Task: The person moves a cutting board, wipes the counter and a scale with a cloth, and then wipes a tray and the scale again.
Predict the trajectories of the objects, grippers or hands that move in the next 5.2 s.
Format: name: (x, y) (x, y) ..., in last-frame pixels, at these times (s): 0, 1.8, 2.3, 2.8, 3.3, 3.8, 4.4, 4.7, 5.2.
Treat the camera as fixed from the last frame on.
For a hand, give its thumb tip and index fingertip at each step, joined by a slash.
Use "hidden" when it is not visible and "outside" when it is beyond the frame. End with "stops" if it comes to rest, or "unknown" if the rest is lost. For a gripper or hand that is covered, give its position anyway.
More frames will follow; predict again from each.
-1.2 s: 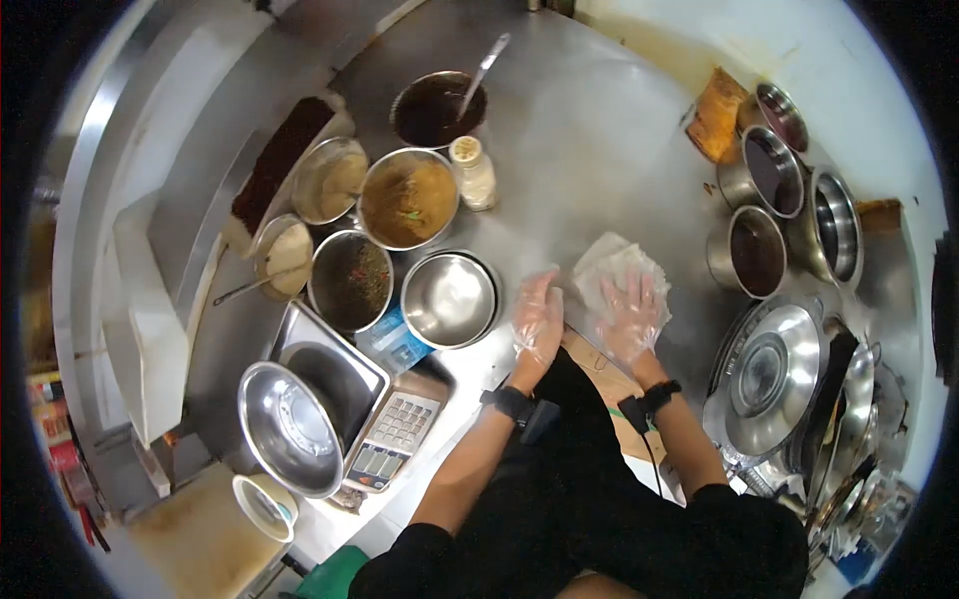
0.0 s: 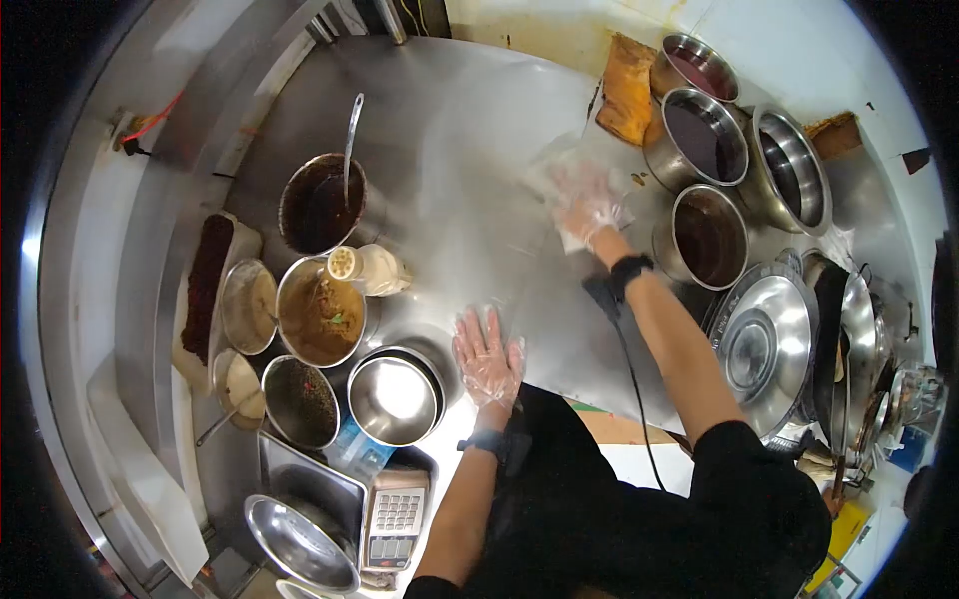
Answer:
off-white wiping cloth: (577, 192) (540, 81) (414, 181) (513, 320) (569, 302) (517, 375) (595, 370) (620, 393) (655, 312)
stack of small steel bowls: (396, 397) (396, 397) (396, 397) (396, 397) (396, 397) (392, 400) (459, 357) (569, 287) (575, 278)
left hand: (514, 345)/(489, 312) (516, 344)/(491, 314) (511, 342)/(488, 308) (504, 392)/(490, 369) (458, 458)/(450, 441) (397, 440)/(433, 428) (467, 390)/(479, 386) (558, 315)/(566, 320) (522, 354)/(520, 347)
right hand: (551, 207)/(554, 171) (519, 94)/(510, 87) (428, 222)/(404, 196) (532, 353)/(500, 326) (555, 326)/(546, 284) (536, 400)/(502, 381) (599, 404)/(579, 374) (611, 421)/(590, 397) (628, 339)/(643, 301)

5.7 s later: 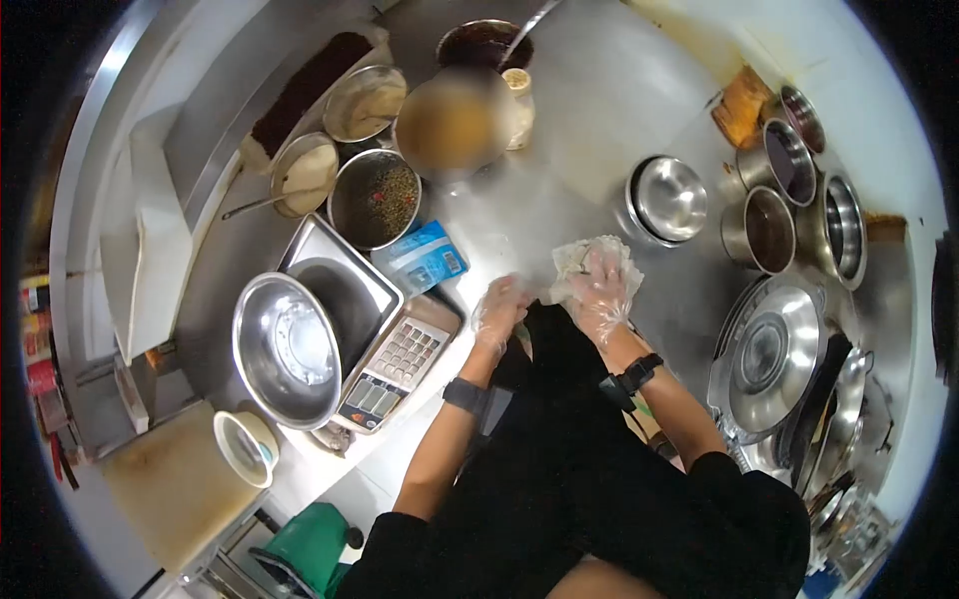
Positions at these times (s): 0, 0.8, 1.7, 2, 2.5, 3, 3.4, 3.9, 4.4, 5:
off-white wiping cloth: (595, 271) (544, 189) (502, 211) (502, 211) (504, 210) (504, 199) (526, 230) (466, 216) (463, 268) (564, 218)
blue and clear plastic packet: (421, 259) (421, 259) (416, 254) (428, 260) (567, 131) (552, 130) stops
left hand: (521, 283)/(513, 280) (492, 289)/(493, 283) (464, 303)/(473, 302) (468, 312)/(477, 310) (545, 237)/(524, 200) (518, 222)/(512, 194) (530, 238)/(542, 218) (474, 229)/(469, 202) (477, 281)/(470, 280) (515, 305)/(502, 275)
right hand: (576, 299)/(567, 273) (531, 214)/(538, 166) (432, 292)/(418, 278) (446, 272)/(443, 266) (567, 145)/(578, 142) (585, 184)/(586, 154) (576, 217)/(577, 190) (575, 232)/(573, 207) (548, 257)/(543, 234) (572, 214)/(573, 208)

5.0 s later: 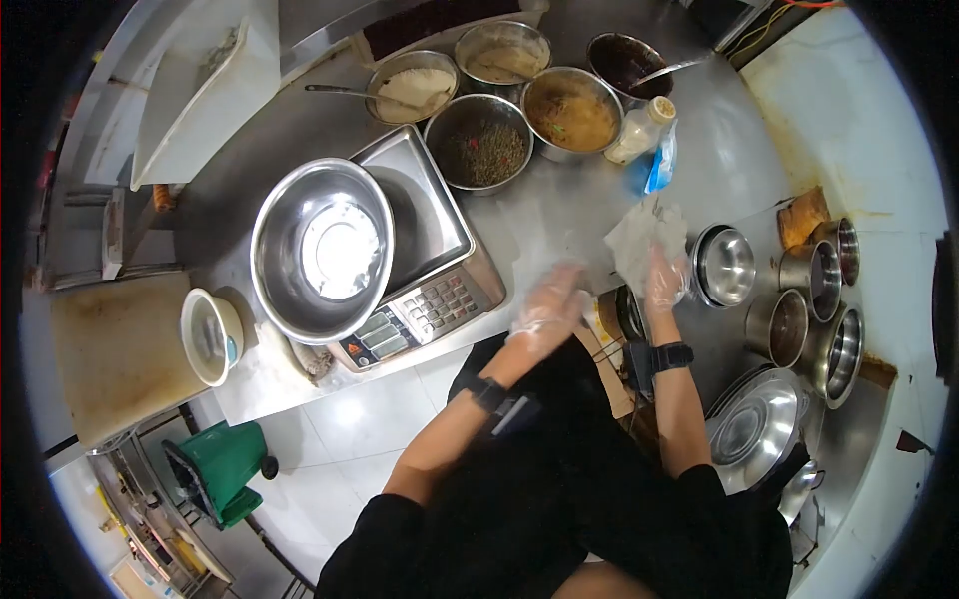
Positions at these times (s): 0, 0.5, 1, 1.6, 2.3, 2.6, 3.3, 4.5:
off-white wiping cloth: (644, 243) (576, 222) (579, 304) (544, 320) (503, 331) (470, 293) (470, 302) (409, 369)
left hand: (582, 298)/(582, 266) (472, 314)/(478, 301) (457, 338)/(463, 325) (453, 395)/(455, 384) (382, 410)/(385, 399) (357, 414)/(360, 403) (363, 401)/(367, 390) (380, 401)/(384, 390)
right hand: (650, 242)/(649, 237) (572, 254)/(575, 218) (588, 315)/(576, 289) (565, 329)/(548, 303) (521, 335)/(508, 309) (493, 308)/(480, 273) (508, 324)/(473, 287) (419, 373)/(436, 364)

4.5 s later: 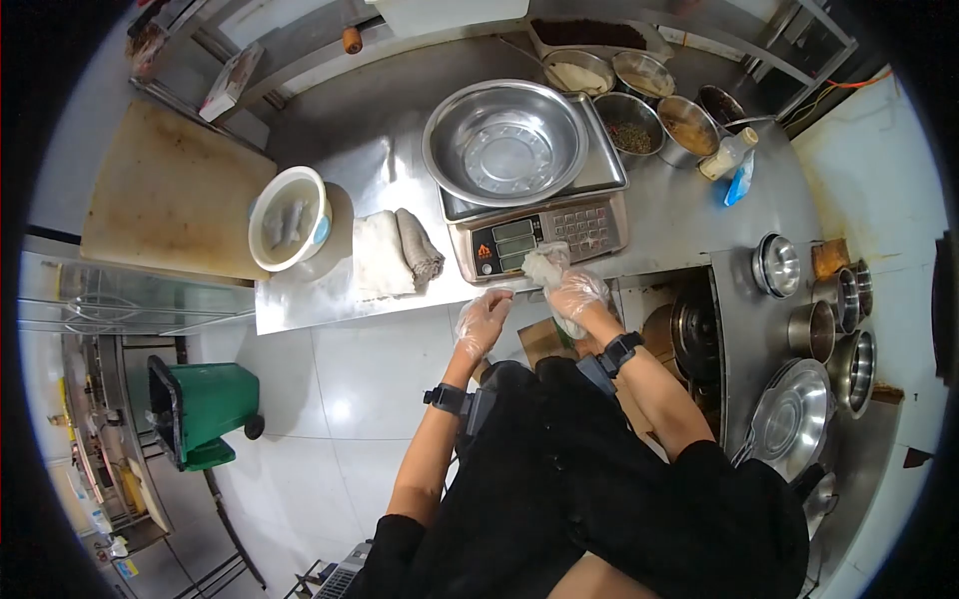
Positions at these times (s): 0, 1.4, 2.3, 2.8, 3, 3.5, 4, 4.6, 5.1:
off-white wiping cloth: (548, 273) (603, 275) (583, 226) (616, 214) (581, 221) (618, 218) (611, 219) (620, 239) (543, 298)
left hand: (507, 300)/(507, 296) (522, 306)/(520, 303) (462, 239)/(452, 241) (461, 239)/(450, 241) (462, 239)/(450, 240) (461, 240)/(449, 241) (452, 242)/(441, 242) (452, 245)/(443, 245) (460, 275)/(449, 269)
right hand: (551, 284)/(563, 284) (612, 297)/(602, 264) (587, 228)/(586, 218) (616, 229)/(612, 214) (582, 230)/(584, 230) (622, 241)/(618, 222) (624, 244)/(612, 217) (630, 270)/(620, 244) (564, 310)/(555, 294)

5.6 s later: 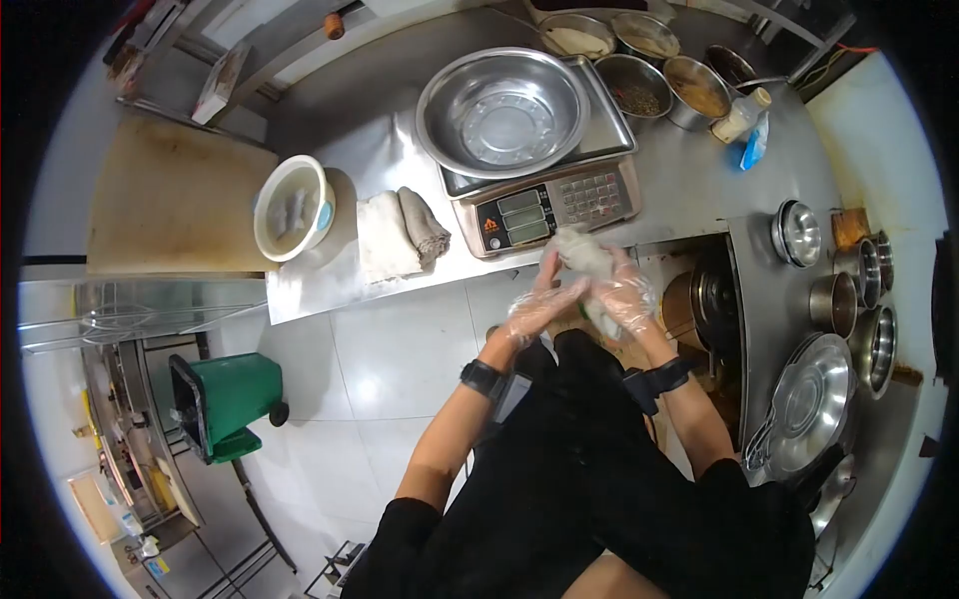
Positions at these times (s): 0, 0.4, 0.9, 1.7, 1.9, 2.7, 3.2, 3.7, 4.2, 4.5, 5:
off-white wiping cloth: (584, 264) (489, 272) (463, 230) (459, 234) (467, 241) (525, 207) (578, 208) (495, 217) (531, 203) (599, 182) (501, 213)
left hand: (578, 283)/(556, 249) (491, 258)/(467, 247) (459, 253)/(451, 219) (459, 252)/(465, 219) (467, 264)/(475, 233) (541, 216)/(539, 208) (586, 233)/(566, 195) (474, 236)/(446, 211) (476, 226)/(459, 206) stops
right hand: (585, 282)/(602, 251) (538, 301)/(547, 262) (613, 226)/(621, 204) (630, 192)/(634, 160) (630, 197)/(635, 165) (627, 198)/(625, 163) (579, 216)/(577, 203) (488, 224)/(471, 208) (537, 210)/(524, 195) (604, 187)/(602, 184) (511, 219)/(516, 214)

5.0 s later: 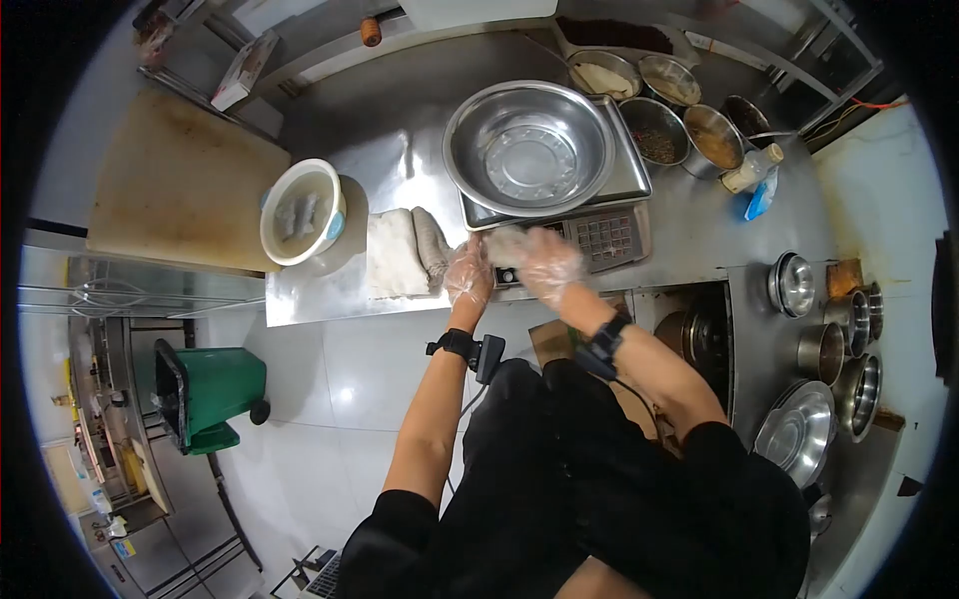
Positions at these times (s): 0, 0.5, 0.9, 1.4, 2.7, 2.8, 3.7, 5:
off-white wiping cloth: (517, 247) (569, 233) (656, 223) (645, 220) (593, 264) (585, 266) (592, 310) (450, 274)
left hand: (487, 257)/(476, 232) (489, 257)/(476, 229) (488, 258)/(475, 225) (487, 257)/(475, 226) (574, 278)/(575, 245) (564, 277)/(562, 240) (550, 316)/(558, 286) (463, 267)/(428, 241)
right hand: (527, 254)/(531, 249) (569, 240)/(570, 234) (655, 231)/(654, 224) (643, 220)/(641, 204) (646, 253)/(634, 229) (652, 251)/(636, 227) (576, 276)/(572, 278) (514, 273)/(509, 241)

